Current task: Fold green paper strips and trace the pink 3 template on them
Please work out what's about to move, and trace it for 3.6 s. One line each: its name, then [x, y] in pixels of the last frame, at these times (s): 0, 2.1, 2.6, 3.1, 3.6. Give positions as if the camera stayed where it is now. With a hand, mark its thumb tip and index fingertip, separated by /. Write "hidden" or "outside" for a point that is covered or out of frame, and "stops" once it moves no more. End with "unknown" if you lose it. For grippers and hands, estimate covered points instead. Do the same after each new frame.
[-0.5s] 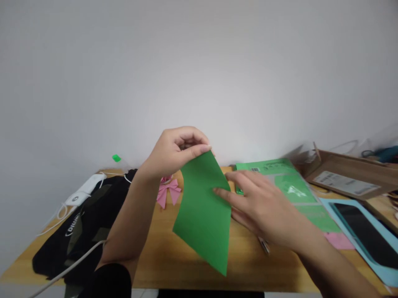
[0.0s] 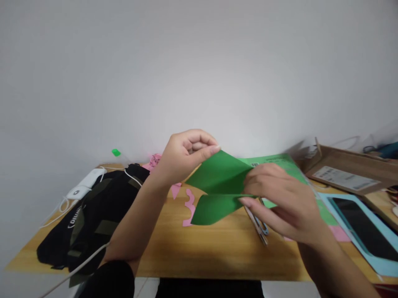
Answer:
green paper sheet: [221, 186] [256, 191] [256, 193] stops
left hand: [220, 148]/[215, 151] [245, 175]/[252, 167] [245, 178]/[252, 168] [244, 178]/[251, 168] [241, 177]/[253, 170]

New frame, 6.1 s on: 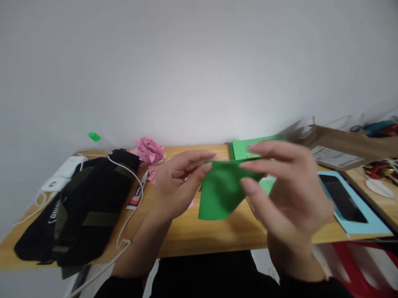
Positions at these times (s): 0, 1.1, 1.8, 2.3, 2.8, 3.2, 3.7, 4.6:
green paper sheet: [223, 186] [236, 199] [230, 195] [222, 194] [221, 196] [221, 196] [223, 200] [216, 194]
left hand: [212, 166]/[215, 156] [210, 184]/[214, 171] [204, 186]/[209, 173] [204, 185]/[215, 174] [210, 186]/[233, 168] [220, 187]/[235, 176] [227, 187]/[234, 190] [217, 180]/[223, 182]
right hand: [245, 208]/[244, 199] [237, 197]/[246, 183] [256, 187]/[265, 183] [252, 190]/[255, 186] [228, 189]/[226, 193] [232, 188]/[231, 197] [234, 190]/[237, 198] [243, 195]/[245, 201]

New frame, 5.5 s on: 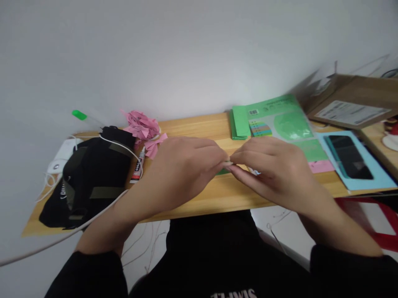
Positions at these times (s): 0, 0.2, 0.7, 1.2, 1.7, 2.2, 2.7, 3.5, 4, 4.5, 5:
green paper sheet: [224, 171] [227, 172] [228, 174] [230, 181] [222, 186] [222, 187] [223, 186] [223, 188] [222, 188] [222, 188] [220, 192]
left hand: [227, 159]/[213, 170] [233, 162]/[214, 170] [207, 158]/[209, 171] [223, 186]/[228, 181] [225, 229]/[230, 212] [223, 222]/[230, 211] [230, 236]/[224, 196] [218, 194]/[218, 173] [216, 192]/[213, 172] stops
right hand: [229, 164]/[231, 169] [233, 165]/[236, 174] [240, 169]/[243, 175] [239, 194]/[244, 207] [231, 208]/[231, 219] [230, 210]/[230, 220] [231, 210]/[228, 219] [231, 209]/[228, 219] [231, 209]/[228, 220] [238, 212]/[237, 227] [219, 183]/[208, 168]

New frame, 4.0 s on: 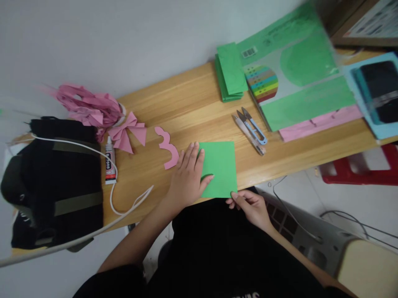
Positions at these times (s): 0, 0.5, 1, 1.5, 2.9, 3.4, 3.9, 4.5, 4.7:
green paper sheet: [218, 169] [217, 169] [216, 174] [211, 178] [214, 171] [215, 168] [219, 169] stops
left hand: [212, 174]/[204, 151] [213, 174]/[203, 151] [212, 175]/[204, 151] [209, 195]/[201, 168] [189, 195]/[190, 188] [190, 174]/[189, 158] [196, 185]/[195, 174] [206, 201]/[201, 187] [203, 195]/[201, 189]
right hand: [231, 193]/[228, 202] [239, 196]/[240, 210] [213, 163]/[196, 148] [210, 164]/[194, 149] [233, 199]/[221, 194] [201, 201]/[197, 190] [210, 199]/[204, 179] [214, 199]/[209, 184] [216, 196]/[209, 185]

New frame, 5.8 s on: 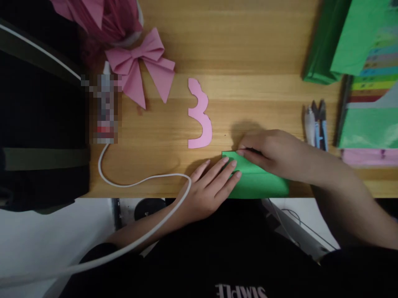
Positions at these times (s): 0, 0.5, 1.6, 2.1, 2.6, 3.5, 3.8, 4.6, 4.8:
green paper sheet: [252, 178] [253, 178] [251, 178] [251, 178] [252, 180] [259, 168] [259, 166] [256, 181] [256, 179]
left hand: [228, 189]/[238, 175] [226, 187]/[238, 173] [224, 183]/[230, 165] [225, 183]/[228, 164] [224, 177]/[219, 168] [224, 180]/[221, 185] [224, 179]/[225, 177] [229, 181]/[219, 180] [229, 183]/[227, 175]
right hand: [239, 151]/[244, 159] [240, 151]/[243, 159] [239, 151]/[244, 160] [240, 151]/[243, 159] [241, 158]/[244, 162] [250, 187]/[245, 189] [253, 187]/[243, 191] [243, 161]/[241, 165] [238, 156]/[241, 162]

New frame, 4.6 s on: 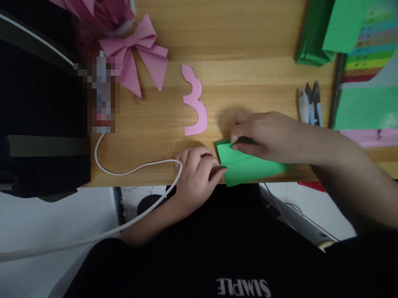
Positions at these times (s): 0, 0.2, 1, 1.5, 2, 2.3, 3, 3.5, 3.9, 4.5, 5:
green paper sheet: [252, 164] [252, 162] [250, 162] [248, 162] [248, 163] [248, 162] [237, 165] [258, 150] stops
left hand: [226, 166]/[216, 166] [226, 168]/[223, 160] [219, 176]/[222, 157] stops
right hand: [238, 146]/[237, 150] [234, 141]/[237, 147] [231, 138]/[237, 146] [230, 138]/[236, 145] [230, 138]/[236, 145] [230, 136]/[237, 145] [233, 162]/[225, 154] [230, 177]/[221, 160] [230, 177]/[219, 162] [232, 176]/[216, 167] [232, 176]/[217, 166]

